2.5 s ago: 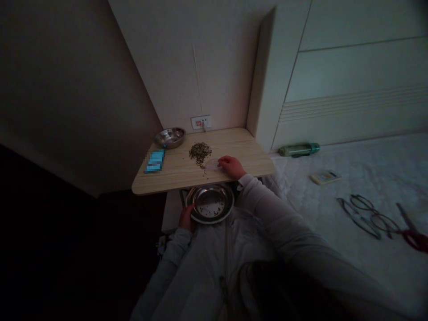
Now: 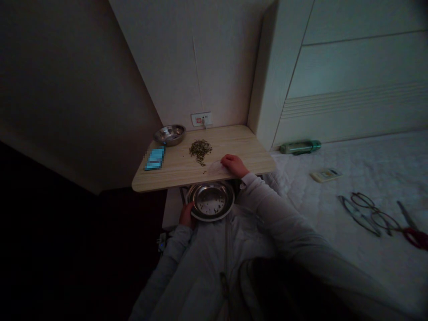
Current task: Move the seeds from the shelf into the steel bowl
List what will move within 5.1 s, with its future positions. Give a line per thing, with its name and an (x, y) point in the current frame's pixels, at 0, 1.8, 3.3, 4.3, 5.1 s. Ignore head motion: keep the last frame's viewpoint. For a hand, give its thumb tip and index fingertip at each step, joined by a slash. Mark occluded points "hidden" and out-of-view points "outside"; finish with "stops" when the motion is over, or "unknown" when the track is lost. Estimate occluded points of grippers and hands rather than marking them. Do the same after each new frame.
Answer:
large steel bowl: (211, 201) (214, 204) (215, 209) (205, 203) (212, 211)
left hand: (196, 206)/(195, 203) (196, 203)/(197, 204) (182, 203)/(183, 206) (182, 197)/(185, 199) (183, 197)/(187, 199)

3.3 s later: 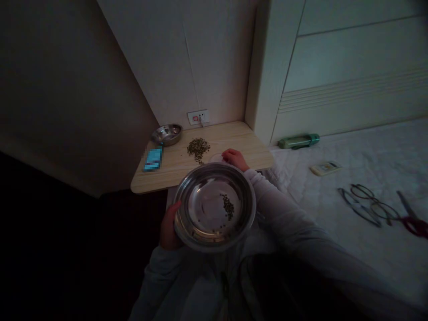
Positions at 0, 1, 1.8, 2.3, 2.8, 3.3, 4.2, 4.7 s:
large steel bowl: (215, 207) (205, 202) (212, 209) (214, 210) (214, 211) (216, 213) (218, 214) (213, 208)
left hand: (181, 203)/(183, 205) (181, 197)/(185, 199) (182, 197)/(186, 198) (183, 199)/(186, 202) (183, 200)/(185, 202) (185, 198)/(187, 203) (193, 202)/(196, 205) (195, 207)/(196, 205)

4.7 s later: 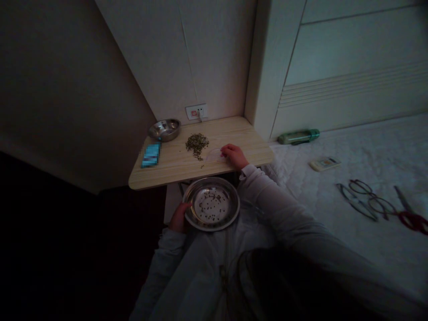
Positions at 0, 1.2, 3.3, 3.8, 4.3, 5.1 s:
clear plastic lid: (215, 156) (209, 161) (206, 164) (205, 166) stops
right hand: (222, 150)/(222, 153) (217, 157)/(214, 157) (215, 160)/(212, 160) (213, 162)/(211, 162) stops

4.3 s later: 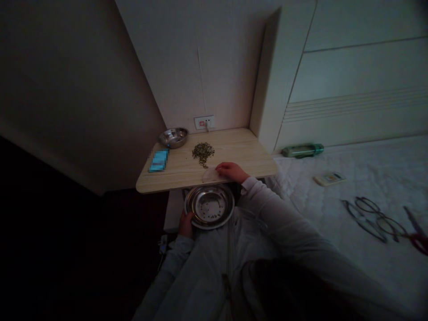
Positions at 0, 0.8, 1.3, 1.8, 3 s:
clear plastic lid: (210, 176) (209, 176) (210, 173) (212, 170) (215, 162)
right hand: (218, 171)/(216, 171) (218, 172)/(215, 171) (219, 170)/(215, 170) (220, 167)/(218, 168) (221, 158)/(219, 158)

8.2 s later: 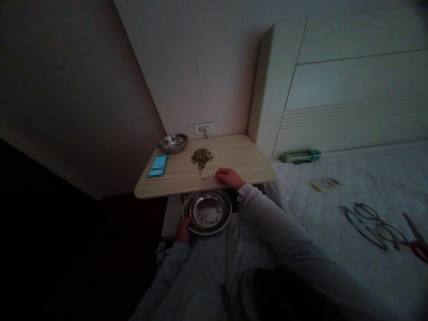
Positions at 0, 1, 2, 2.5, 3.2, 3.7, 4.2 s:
right hand: (216, 177)/(216, 180) (217, 171)/(215, 171) (216, 174)/(214, 175) (216, 174)/(214, 175) (217, 174)/(215, 177) stops

